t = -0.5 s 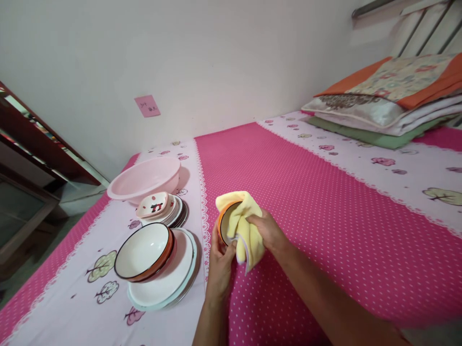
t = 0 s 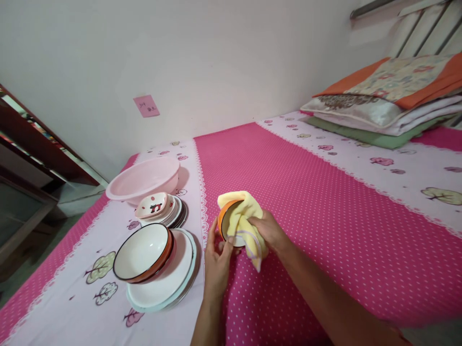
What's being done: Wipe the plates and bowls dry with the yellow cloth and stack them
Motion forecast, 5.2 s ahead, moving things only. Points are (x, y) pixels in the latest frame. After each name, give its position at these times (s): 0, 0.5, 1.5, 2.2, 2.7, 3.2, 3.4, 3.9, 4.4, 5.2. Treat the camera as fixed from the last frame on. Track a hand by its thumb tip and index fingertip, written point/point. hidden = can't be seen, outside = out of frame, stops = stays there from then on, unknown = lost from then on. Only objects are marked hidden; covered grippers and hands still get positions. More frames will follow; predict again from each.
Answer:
orange bowl with white inside: (231, 223) (227, 222) (216, 221) (243, 219) (263, 195) (283, 161) (278, 174) stops
yellow cloth: (246, 226) (243, 226) (258, 261) (259, 250) (259, 250) (259, 250) (259, 250) (259, 250) (259, 250) (241, 244)
left hand: (233, 235)/(218, 217) (235, 235)/(221, 218) (218, 232)/(212, 222) (246, 238)/(234, 222) (247, 241)/(232, 223) (245, 240)/(233, 224) (244, 240)/(233, 224) (245, 240)/(233, 225) (239, 236)/(231, 224) (221, 235)/(219, 236)
right hand: (244, 220)/(240, 213) (243, 221)/(238, 213) (243, 246)/(240, 240) (257, 213)/(252, 213) (269, 205)/(267, 207) (285, 166)/(284, 170) (283, 174)/(283, 178) (287, 177)/(285, 182) (274, 196)/(273, 199) (241, 238)/(241, 244)

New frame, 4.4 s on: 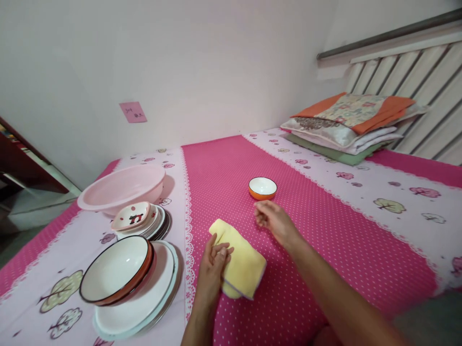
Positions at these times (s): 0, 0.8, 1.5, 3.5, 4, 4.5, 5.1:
orange bowl with white inside: (116, 269) (116, 269) (114, 269) (200, 259) (229, 269) (223, 264) (226, 262)
yellow cloth: (240, 260) (225, 255) (225, 254) hidden (277, 216) (260, 297) (262, 300)
left hand: (223, 247)/(216, 235) (205, 246)/(203, 247) (114, 259)/(101, 272) (195, 257)/(191, 248) (213, 254)/(214, 247) (232, 243)/(230, 238) (245, 248)/(230, 243)
right hand: (257, 206)/(256, 209) (225, 249)/(225, 255) (225, 248)/(224, 253) unknown

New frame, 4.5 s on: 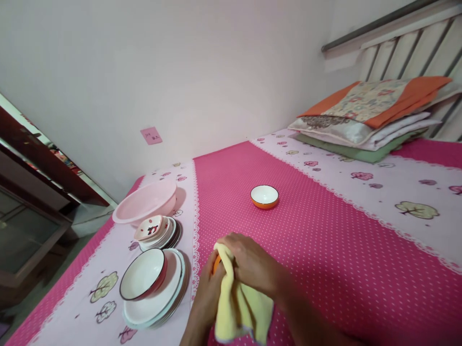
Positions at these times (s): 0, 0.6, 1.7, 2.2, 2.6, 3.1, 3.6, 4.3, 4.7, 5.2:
orange bowl with white inside: (221, 271) (223, 269) (229, 257) (228, 256) (217, 247) (223, 261) (225, 261) (214, 246) (228, 258) (220, 249)
yellow cloth: (240, 303) (241, 306) (249, 293) (248, 283) (238, 268) (246, 273) (249, 289) (233, 272) (254, 273) (243, 268)
left hand: (224, 253)/(225, 248) (233, 258)/(225, 253) (237, 250)/(220, 229) (231, 248)/(208, 228) (214, 245)/(185, 229) (225, 251)/(214, 227) (231, 260)/(212, 227) (211, 247)/(185, 227) (232, 253)/(227, 234) (218, 245)/(201, 229)
right hand: (229, 261)/(218, 252) (222, 263)/(227, 265) (233, 251)/(224, 248) (236, 250)/(222, 243) (225, 243)/(220, 232) (237, 253)/(218, 237) (231, 253)/(223, 252) (221, 239)/(215, 235) (236, 247)/(227, 242) (228, 239)/(223, 229)

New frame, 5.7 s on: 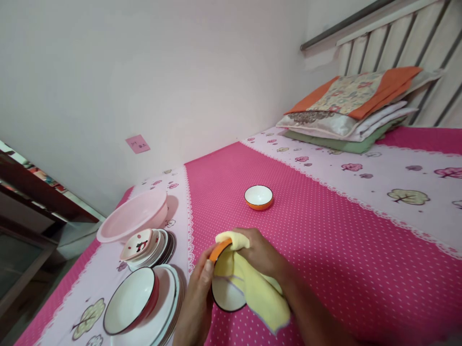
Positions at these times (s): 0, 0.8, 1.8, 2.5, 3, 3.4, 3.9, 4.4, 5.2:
orange bowl with white inside: (227, 276) (205, 263) (214, 257) (209, 265) (213, 277) (217, 285) (217, 286) (222, 282) (225, 249)
yellow cloth: (254, 282) (247, 264) (234, 253) (242, 258) (265, 237) (227, 268) (237, 281) (239, 272) (240, 252)
left hand: (212, 257)/(220, 245) (190, 257)/(197, 249) (220, 252)/(202, 248) (212, 252)/(207, 246) (207, 259)/(201, 250) (224, 265)/(218, 252) (221, 265)/(202, 237) (223, 263)/(204, 235) (224, 249)/(212, 231)
right hand: (232, 249)/(224, 246) (242, 231)/(240, 229) (220, 262)/(208, 255) (212, 274)/(209, 281) (267, 210)/(263, 207) (226, 290)/(207, 248) (227, 295)/(205, 247) (227, 265)/(216, 248) (231, 239)/(229, 231)

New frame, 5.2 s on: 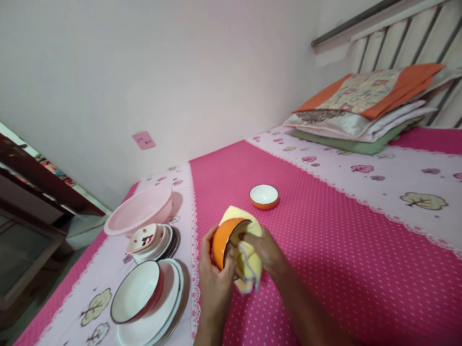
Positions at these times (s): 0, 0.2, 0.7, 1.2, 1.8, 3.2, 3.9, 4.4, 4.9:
orange bowl with white inside: (230, 246) (230, 259) (217, 247) (215, 258) (219, 251) (217, 275) (210, 248) (237, 263) (225, 238)
yellow cloth: (245, 250) (246, 251) (233, 259) (245, 257) (231, 245) (227, 264) (229, 261) (252, 254) (244, 242)
left hand: (231, 245)/(218, 227) (232, 248)/(224, 231) (208, 248)/(194, 234) (206, 250)/(207, 244) (222, 250)/(205, 239) (228, 258)/(210, 225) (201, 251)/(181, 232) (228, 259)/(225, 242) unknown
right hand: (237, 236)/(234, 228) (235, 241)/(229, 226) (228, 241)/(224, 233) (241, 228)/(244, 229) (221, 257)/(212, 252) (232, 270)/(203, 244) (225, 243)/(219, 228) (251, 247)/(230, 224) (240, 229)/(239, 217)

